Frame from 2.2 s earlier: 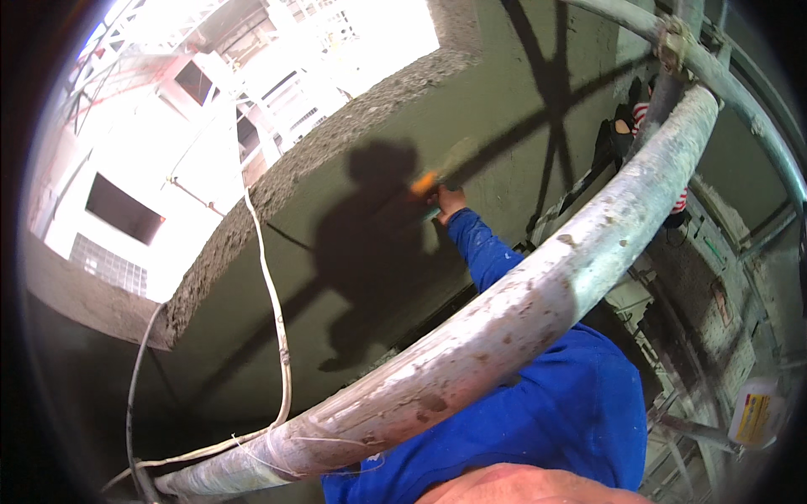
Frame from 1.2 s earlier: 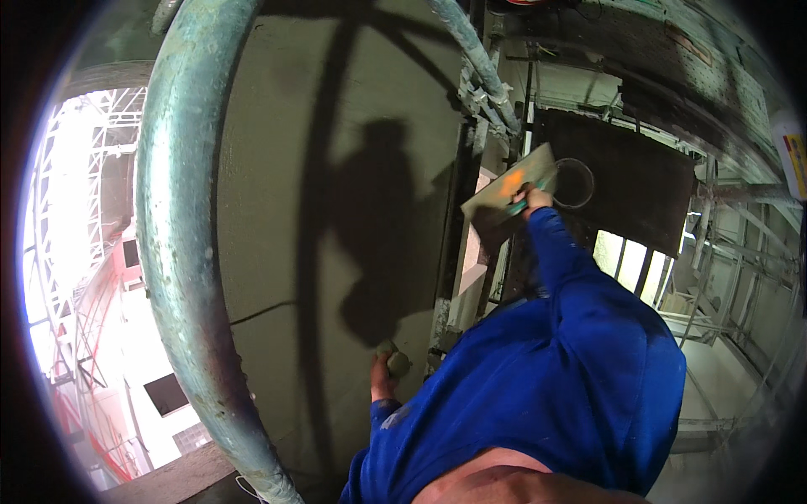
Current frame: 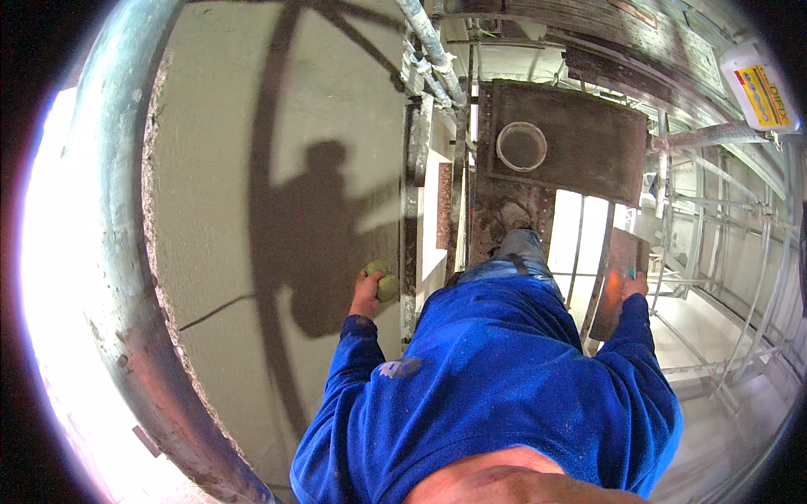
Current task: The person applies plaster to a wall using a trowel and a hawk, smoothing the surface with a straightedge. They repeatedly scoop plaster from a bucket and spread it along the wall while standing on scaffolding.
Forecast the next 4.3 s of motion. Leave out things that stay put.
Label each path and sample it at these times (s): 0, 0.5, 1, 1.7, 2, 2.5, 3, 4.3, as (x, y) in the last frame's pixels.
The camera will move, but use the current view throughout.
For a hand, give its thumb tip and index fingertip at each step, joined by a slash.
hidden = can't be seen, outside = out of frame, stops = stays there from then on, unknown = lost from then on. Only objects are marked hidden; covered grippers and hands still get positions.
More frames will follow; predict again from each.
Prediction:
rectangular steel finishing trowel with teal handle and orange mark: (622, 282) (618, 284) (612, 319) (572, 190) (565, 169) stops
green sponge: (382, 281) (402, 263) (505, 203) (521, 154) (516, 154) (488, 163) (524, 152) (523, 151)
left hand: (382, 271)/(377, 266) (401, 253)/(400, 246) (497, 193)/(502, 194) (518, 150)/(514, 148) (510, 153)/(508, 150) (481, 164)/(481, 157) (523, 152)/(515, 146) (451, 251)/(444, 261)
right hand: (628, 277)/(636, 274) (624, 277)/(629, 276) (616, 317)/(624, 310) (571, 184)/(580, 178) (560, 159)/(565, 152) (517, 158)/(517, 160) (551, 173)/(552, 168) (596, 293)/(598, 287)

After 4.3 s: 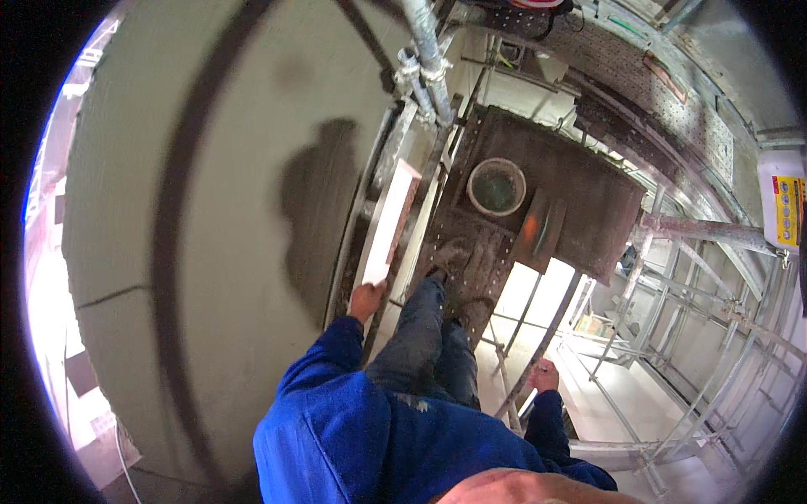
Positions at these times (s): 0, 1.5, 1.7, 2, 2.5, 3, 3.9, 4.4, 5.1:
left hand: (383, 285)/(373, 293) (405, 278)/(400, 274) (401, 267)/(396, 263) (408, 258)/(403, 257) (431, 227)/(425, 213) (538, 216)/(535, 212) (681, 244)/(679, 239) (672, 274)/(669, 272) (645, 259)/(644, 255)
right hand: (535, 367)/(539, 361) (595, 417)/(607, 403) (572, 409)/(569, 412) (569, 406)/(557, 413) (547, 413)/(546, 409) (574, 495)/(574, 486) unknown

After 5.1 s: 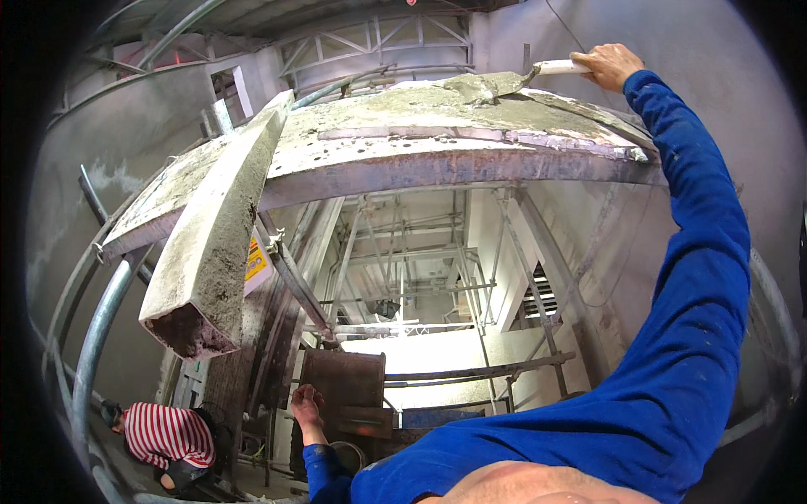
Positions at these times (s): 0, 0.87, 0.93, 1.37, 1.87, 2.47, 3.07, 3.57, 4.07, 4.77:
pointed masonry trowel with white handle: (520, 79) (589, 109) (563, 103) (490, 88) (545, 70) (571, 219) (397, 362) (326, 384) (325, 373) (413, 347)
left hand: (309, 388)/(309, 387) (327, 464)/(329, 467) (326, 462)/(328, 464) (331, 433)/(333, 435) (329, 428)/(332, 431) (336, 414)/(339, 416) (367, 485)/(370, 489) outside outside (354, 443)/(356, 447)
right hand: (589, 71)/(582, 61) (671, 109)/(658, 88) (651, 101)/(640, 84) (573, 90)/(568, 69) (668, 98)/(657, 66) (696, 244)/(685, 204) (443, 345)/(425, 334) (338, 367)/(336, 356) (349, 371)/(353, 363) (481, 358)/(478, 338)

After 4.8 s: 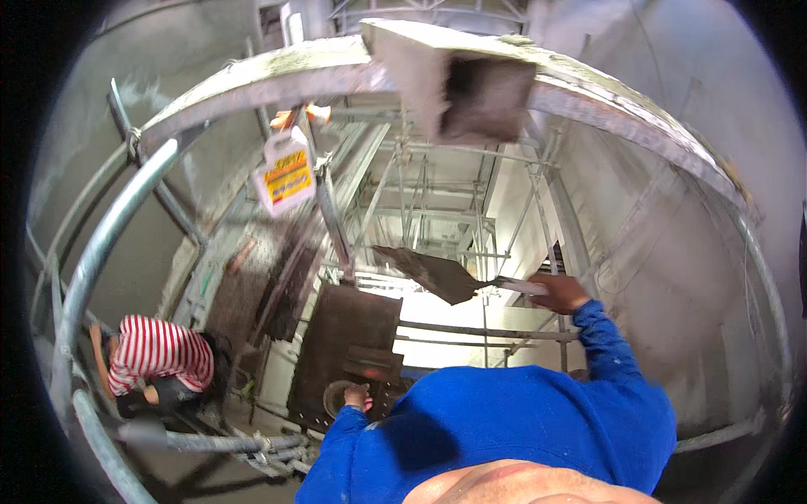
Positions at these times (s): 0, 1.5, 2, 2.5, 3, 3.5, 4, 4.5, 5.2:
pointed masonry trowel with white handle: (464, 282) (540, 14) (578, 40) (588, 39) (604, 53) (617, 50) (641, 58) (678, 106) outside
left hand: (365, 384)/(367, 388) (378, 355)/(378, 359) (381, 360)/(380, 363) (373, 347)/(373, 350) (383, 349)/(381, 351) (379, 367)/(377, 370) (381, 363)/(379, 365) (370, 363)/(366, 368) (357, 392)/(355, 395)
right hand: (532, 301)/(530, 282) (609, 26)/(629, 47) (640, 59)/(656, 78) (693, 66)/(693, 70) (679, 58)/(677, 47) (682, 51)/(670, 42) (714, 84)/(709, 67) (750, 136)/(747, 113) (601, 21)/(599, 11)

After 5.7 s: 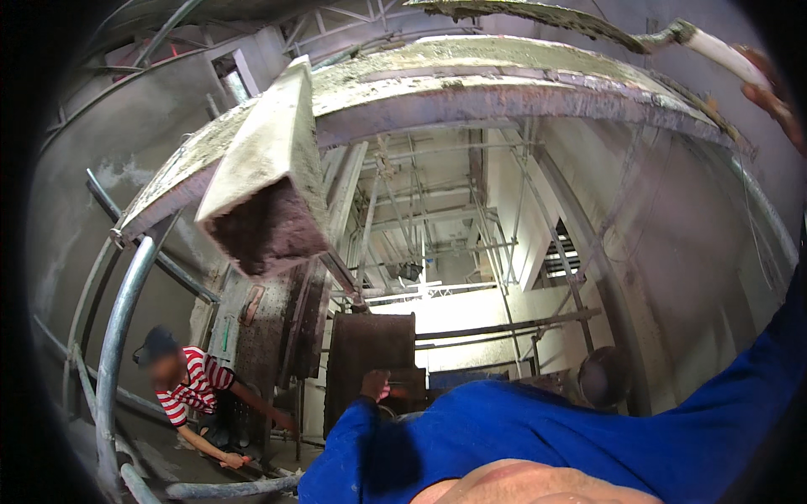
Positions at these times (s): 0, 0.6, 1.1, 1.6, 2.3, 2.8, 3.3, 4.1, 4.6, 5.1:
rectangular steel finishing trowel with teal handle and orange mark: (403, 384) (403, 384) (403, 384) (403, 384) (403, 384) (403, 384) (400, 385) (360, 358) (370, 381) (375, 390)
pointed masonry trowel with white handle: (478, 105) (515, 257) (385, 337) (381, 330) (415, 333) (419, 363) (423, 357) (396, 353) (423, 388) (396, 358)
left hand: (387, 373)/(387, 378) (362, 401)/(362, 404) (402, 462)/(405, 463) outside (407, 458)/(405, 457) (423, 428)/(424, 431) (409, 388)/(404, 388) (367, 357)/(357, 364) (373, 392)/(372, 392) (380, 407)/(381, 407)

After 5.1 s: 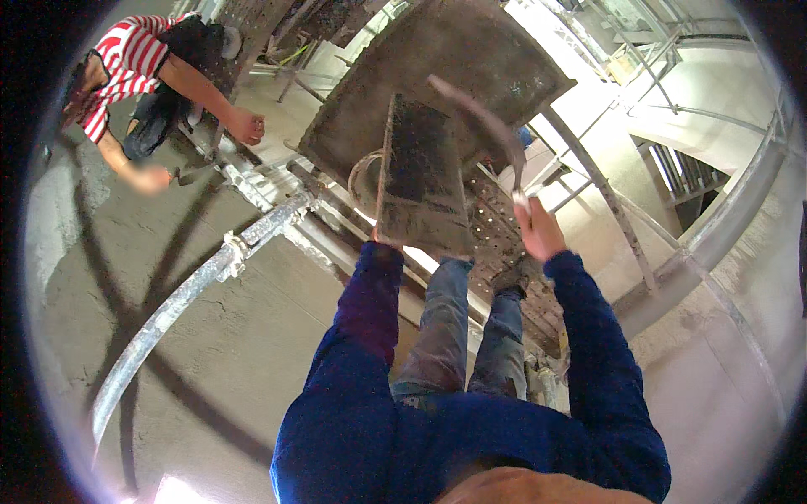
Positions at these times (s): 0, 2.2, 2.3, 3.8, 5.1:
rectangular steel finishing trowel with teal handle and orange mark: (422, 176) (413, 164) (416, 166) (420, 209) (455, 216)
pointed masonry trowel with white handle: (502, 141) (517, 165) (522, 166) (553, 132) (502, 161)
left hand: (407, 196)/(408, 188) (378, 165)/(399, 155) (382, 172)/(401, 162) (399, 192)/(392, 176) (408, 210)/(427, 198)
right hand: (518, 211)/(528, 207) (534, 223)/(550, 220) (534, 227)/(550, 223) (569, 206)/(583, 200) (528, 218)/(540, 212)

